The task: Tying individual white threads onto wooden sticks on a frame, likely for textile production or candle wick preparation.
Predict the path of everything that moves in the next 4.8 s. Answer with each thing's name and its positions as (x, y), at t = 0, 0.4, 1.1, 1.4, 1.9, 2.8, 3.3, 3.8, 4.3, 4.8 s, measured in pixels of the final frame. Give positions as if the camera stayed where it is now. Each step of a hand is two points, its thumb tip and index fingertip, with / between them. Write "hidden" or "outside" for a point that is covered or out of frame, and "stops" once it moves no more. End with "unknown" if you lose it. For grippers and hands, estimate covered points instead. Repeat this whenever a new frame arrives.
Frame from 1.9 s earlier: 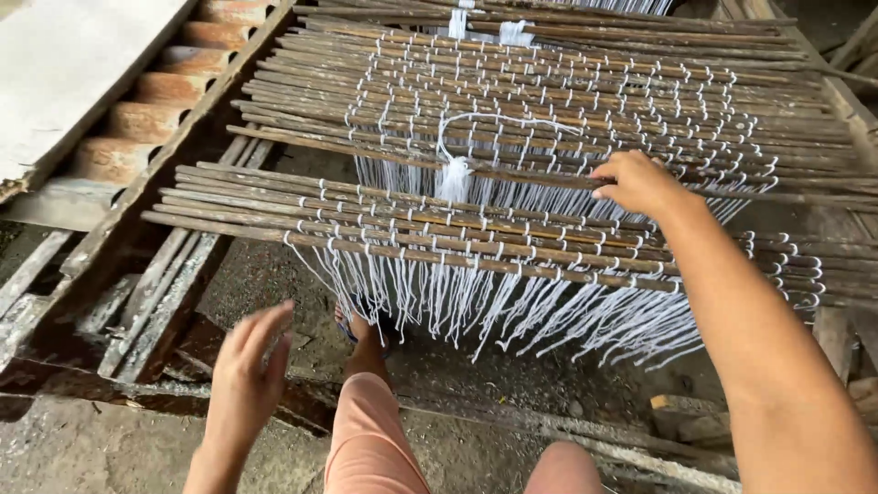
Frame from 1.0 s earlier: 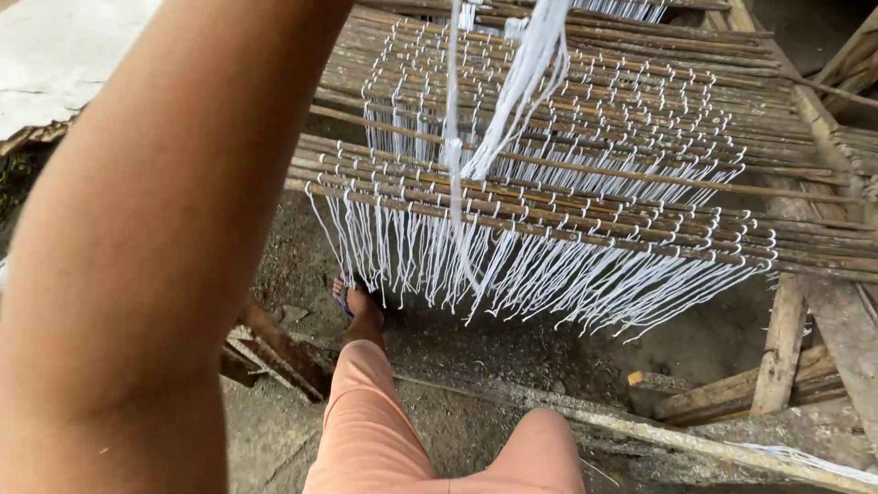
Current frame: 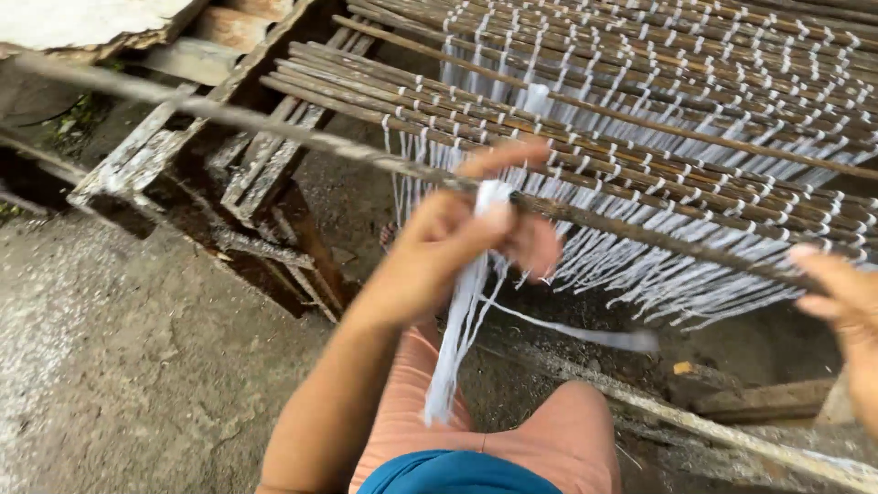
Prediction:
thin wooden stick: (460, 184) (571, 214) (554, 225) (546, 217) (550, 232) stops
bundle of white threads: (464, 302) (447, 285) (507, 276) (535, 254) (519, 261) (524, 257) (522, 230) (526, 230) (509, 229) (482, 254)
left hand: (517, 210)/(547, 158) (470, 175)/(488, 181) (513, 205)/(531, 225) (538, 220)/(539, 221) (529, 233)/(532, 230) (544, 231)/(543, 223) (538, 228)/(537, 232) (562, 238)/(557, 240) (528, 223)/(528, 236) (484, 192)/(479, 216)
right hand: (814, 298)/(803, 259) (784, 278)/(768, 259) (730, 262)/(734, 252) (757, 261)/(762, 249) (541, 225)/(545, 220) (557, 231)/(559, 226) (552, 236)/(556, 235) (559, 238)/(554, 225) (575, 234)/(577, 231) (588, 237)/(571, 241)

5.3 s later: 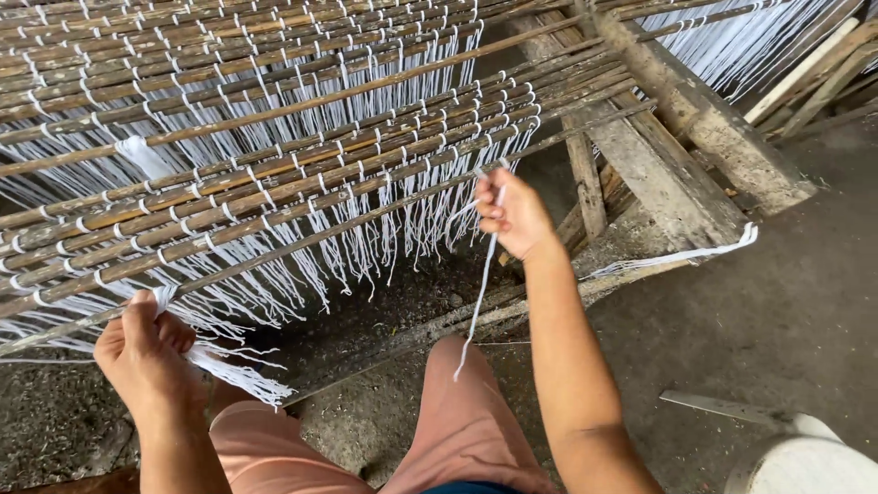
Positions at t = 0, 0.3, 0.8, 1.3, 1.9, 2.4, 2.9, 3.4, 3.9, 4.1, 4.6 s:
bundle of white threads: (203, 354) (208, 353) (209, 357) (209, 320) (215, 333) (211, 333) (216, 343) (207, 352) (199, 343) (206, 326) (197, 327)
left hand: (150, 302)/(155, 339) (148, 298)/(159, 340) (150, 300)/(164, 341) (211, 323)/(205, 311) (219, 330)/(219, 322) (212, 322)/(225, 326) (221, 327)/(220, 325) (207, 329)/(206, 322) (214, 325)/(214, 329) (208, 326)/(222, 325) (193, 331)/(203, 323)
right hand: (490, 174)/(486, 186) (540, 151)/(528, 166) (535, 154)/(516, 174) (394, 341)/(409, 337) (226, 288)/(227, 292) (262, 273)/(251, 271) (314, 258)/(302, 251) (498, 181)/(483, 203) (427, 272)/(423, 284) (362, 378)/(366, 377) (247, 293)/(237, 288)

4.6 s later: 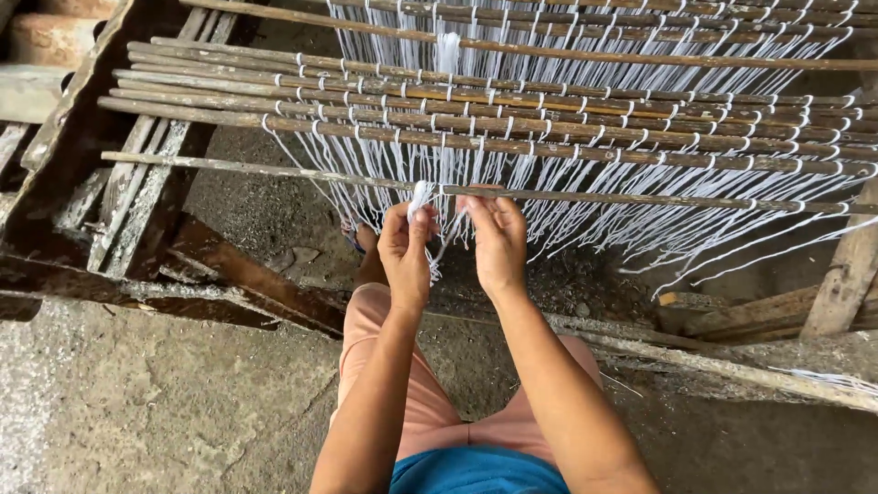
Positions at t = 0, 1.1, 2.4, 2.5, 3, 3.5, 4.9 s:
bundle of white threads: (421, 209) (419, 219) (415, 225) (415, 225) (420, 228) (410, 228) (398, 223)
left hand: (418, 210)/(426, 208) (427, 219)/(435, 222) (439, 219)/(447, 215) (442, 214)/(450, 210) (443, 216)/(450, 215) (427, 215)/(439, 213) (417, 218)/(426, 227)
right hand: (468, 202)/(463, 193) (429, 228)/(436, 214) (454, 215)/(453, 211) (455, 214)/(453, 208) (441, 224)/(443, 210) (441, 217)/(438, 242) (653, 218)/(619, 228)

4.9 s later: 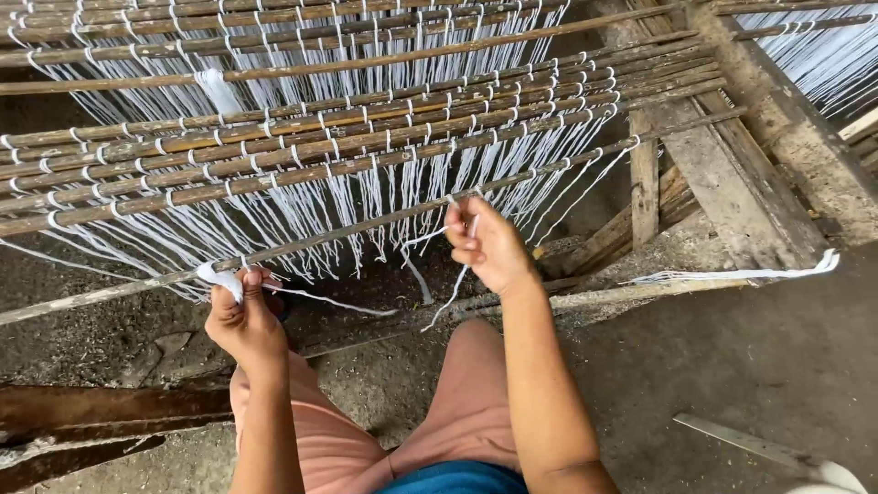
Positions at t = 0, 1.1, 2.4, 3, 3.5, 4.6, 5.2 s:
left hand: (248, 270)/(263, 276) (232, 281)/(239, 272) (220, 265)/(226, 255) (234, 259)/(227, 266) (261, 265)/(253, 261) (236, 260)/(252, 263) (242, 270)/(252, 266)
right hand: (472, 195)/(449, 213) (341, 309)/(344, 307) (262, 246)/(261, 246) (280, 240)/(272, 243) (281, 274)/(268, 257) (414, 211)/(389, 222) (392, 268)/(387, 277)

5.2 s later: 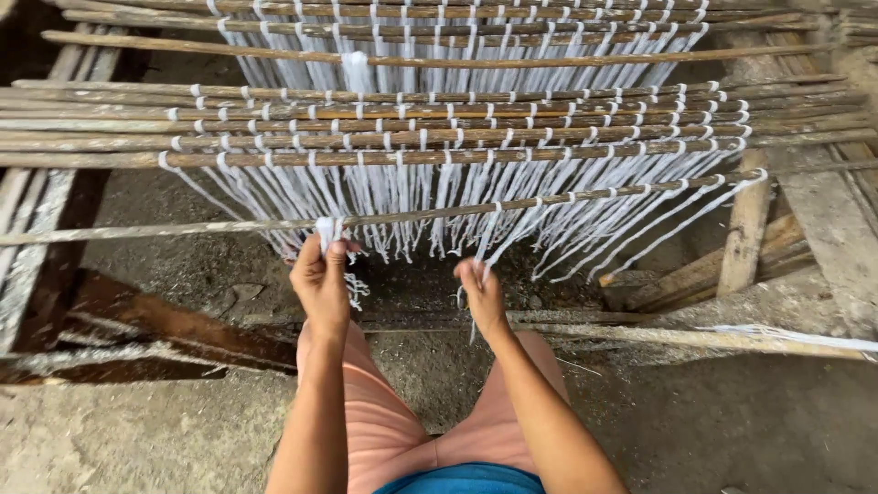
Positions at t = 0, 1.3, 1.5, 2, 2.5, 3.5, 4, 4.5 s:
bundle of white threads: (331, 240) (323, 234) (323, 235) (324, 235) (330, 227) (324, 235) (308, 243) (319, 243)
left hand: (339, 234)/(347, 232) (323, 234)/(328, 236) (323, 235)/(329, 236) (306, 234)/(333, 233) (312, 241)/(326, 243) (301, 236)/(315, 237) (275, 242)/(295, 242) (309, 244)/(317, 244)
right hand: (461, 263)/(454, 271) (417, 212)/(393, 221) (447, 208)/(412, 222) (412, 332)/(430, 330) (335, 230)/(337, 226) (341, 225)/(342, 228) (374, 225)/(372, 225) (333, 247)/(331, 224)

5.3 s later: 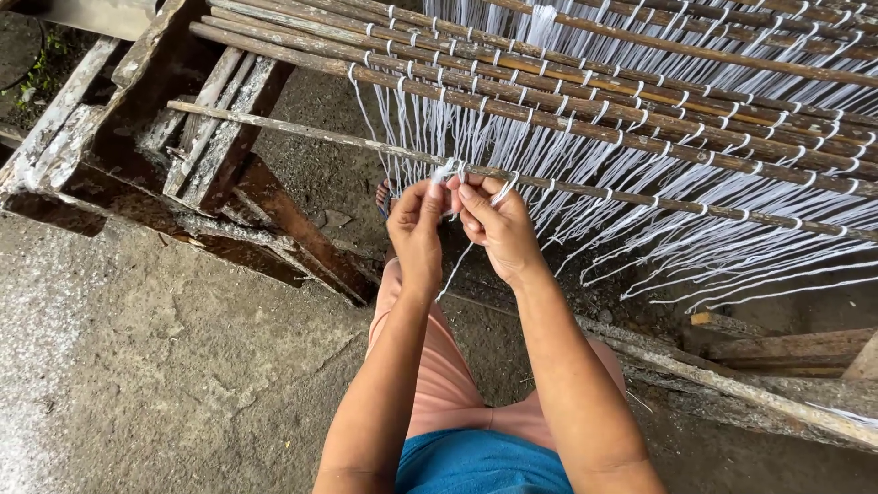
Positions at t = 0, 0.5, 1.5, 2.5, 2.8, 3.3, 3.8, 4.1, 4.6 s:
bundle of white threads: (446, 176) (414, 168) (418, 173) (414, 179) (416, 178) (399, 172) (401, 177) (397, 174) (351, 156)
left hand: (437, 181)/(448, 178) (407, 163)/(419, 165) (420, 170)/(432, 170) (407, 190)/(420, 188) (404, 194)/(409, 197) (384, 174)/(390, 175) (385, 168)/(390, 168) (391, 167)/(397, 171) (344, 161)/(349, 164)
right hand: (461, 185)/(452, 185) (468, 185)/(449, 185) (485, 182)/(454, 193) (446, 308)/(461, 298) (435, 271)/(436, 285) (424, 168)/(422, 169) (434, 173)/(431, 182) (423, 176)/(420, 182) (410, 198)/(394, 205)

